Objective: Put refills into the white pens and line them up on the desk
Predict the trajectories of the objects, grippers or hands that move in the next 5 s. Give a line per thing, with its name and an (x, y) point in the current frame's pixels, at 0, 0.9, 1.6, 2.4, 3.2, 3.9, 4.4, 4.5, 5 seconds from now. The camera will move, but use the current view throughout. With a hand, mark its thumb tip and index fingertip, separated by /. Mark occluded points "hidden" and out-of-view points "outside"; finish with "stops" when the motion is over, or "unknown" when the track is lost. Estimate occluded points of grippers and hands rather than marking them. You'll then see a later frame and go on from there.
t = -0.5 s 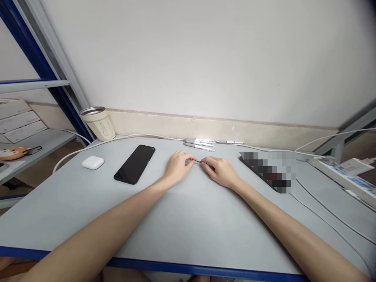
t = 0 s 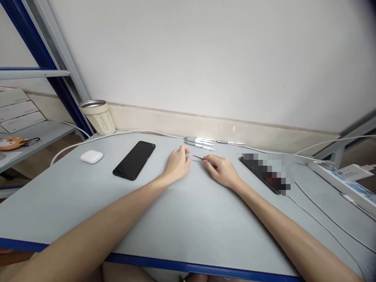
white pen with grey grip: (191, 158) (192, 158) (198, 160) (201, 163) stops
left hand: (186, 158)/(188, 153) (190, 158)/(194, 159) (195, 161)/(201, 154) (200, 162)/(199, 163) (197, 159)/(196, 159) (194, 153)/(191, 165) (195, 156)/(194, 159) (195, 156)/(193, 162) (197, 158)/(194, 163)

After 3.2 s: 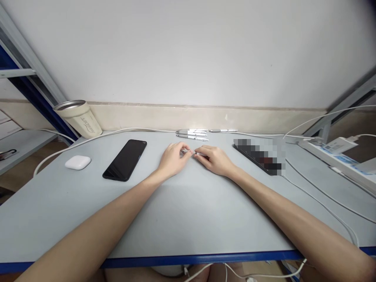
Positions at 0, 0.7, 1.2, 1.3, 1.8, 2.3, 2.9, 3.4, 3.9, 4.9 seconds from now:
white pen with grey grip: (194, 154) (195, 153) (193, 153) (194, 153) (195, 154) (194, 153) (204, 142) (196, 149) (192, 149) (193, 152)
left hand: (190, 151)/(189, 151) (186, 146)/(185, 158) (187, 148)/(187, 152) (187, 148)/(186, 155) (190, 150)/(188, 156) (189, 151)/(188, 153) (192, 153)/(188, 151) (192, 148)/(188, 154) (188, 151)/(189, 147) (186, 150)/(188, 149)
right hand: (197, 155)/(195, 156) (197, 155)/(195, 154) (197, 155)/(195, 154) (196, 156)/(194, 155) (198, 155)/(195, 154) (197, 155)/(194, 154) (204, 145)/(205, 151) (199, 152)/(194, 152) (197, 153)/(193, 152) (196, 154)/(194, 153)

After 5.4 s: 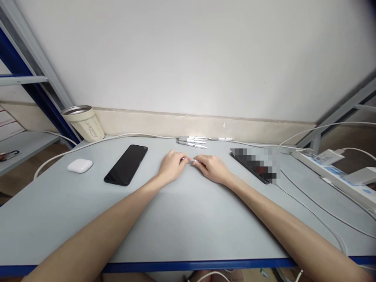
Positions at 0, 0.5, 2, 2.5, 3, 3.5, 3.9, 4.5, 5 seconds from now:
white pen with grey grip: (193, 161) (194, 162) (192, 146) stops
white pen with grey grip: (222, 139) (222, 139) (222, 139) (222, 139) (222, 139) (219, 139) (219, 139) (216, 142) (211, 136)

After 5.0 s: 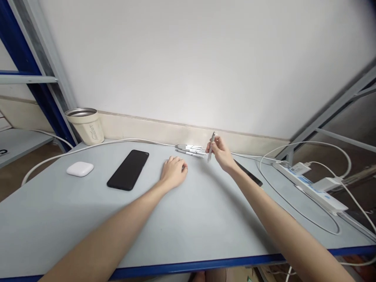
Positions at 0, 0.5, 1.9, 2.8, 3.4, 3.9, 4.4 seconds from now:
white pen with grey grip: (211, 146) hidden (200, 168) (208, 173) stops
left hand: (185, 167)/(186, 169) (186, 168)/(187, 169) (197, 168)/(197, 168) (196, 169)/(194, 172) stops

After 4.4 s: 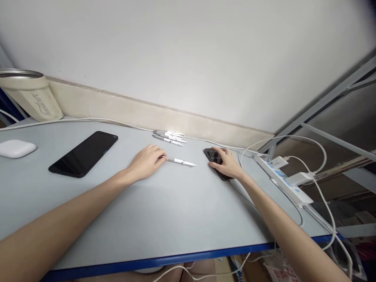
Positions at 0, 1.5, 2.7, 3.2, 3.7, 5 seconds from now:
white pen with grey grip: (180, 161) (172, 158) (180, 164) (180, 164) (173, 161) (175, 161)
right hand: (210, 163)/(212, 148) (173, 160)/(172, 161) (190, 156)/(196, 157) (187, 156)/(193, 156) (177, 163)/(178, 167) (175, 163)/(178, 169)

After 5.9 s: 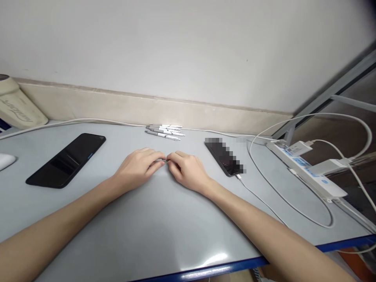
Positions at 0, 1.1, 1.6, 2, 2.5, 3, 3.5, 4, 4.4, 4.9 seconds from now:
white pen with grey grip: (165, 159) (155, 152) (158, 157) (155, 154) (152, 151) (153, 152) (158, 157) (155, 155) (155, 154) (156, 158)
thin dark pen refill: hidden (177, 155) (206, 167) (170, 146) (170, 149) (165, 152) (166, 156) (163, 154) (163, 154) (163, 157)
left hand: (162, 162)/(164, 161) (154, 154)/(156, 158) (154, 158)/(158, 161) (153, 157)/(157, 160) (149, 151)/(156, 151) (150, 153)/(156, 152) (153, 155)/(158, 155) (149, 155)/(158, 152) (150, 154)/(159, 151) (150, 158)/(160, 153)
right hand: (173, 162)/(168, 163) (181, 158)/(181, 163) (212, 172)/(211, 176) (178, 151)/(178, 156) (173, 151)/(173, 157) (171, 156)/(170, 162) (168, 158)/(166, 161) (168, 157)/(165, 160) (168, 157)/(165, 161) (165, 160)/(164, 162)

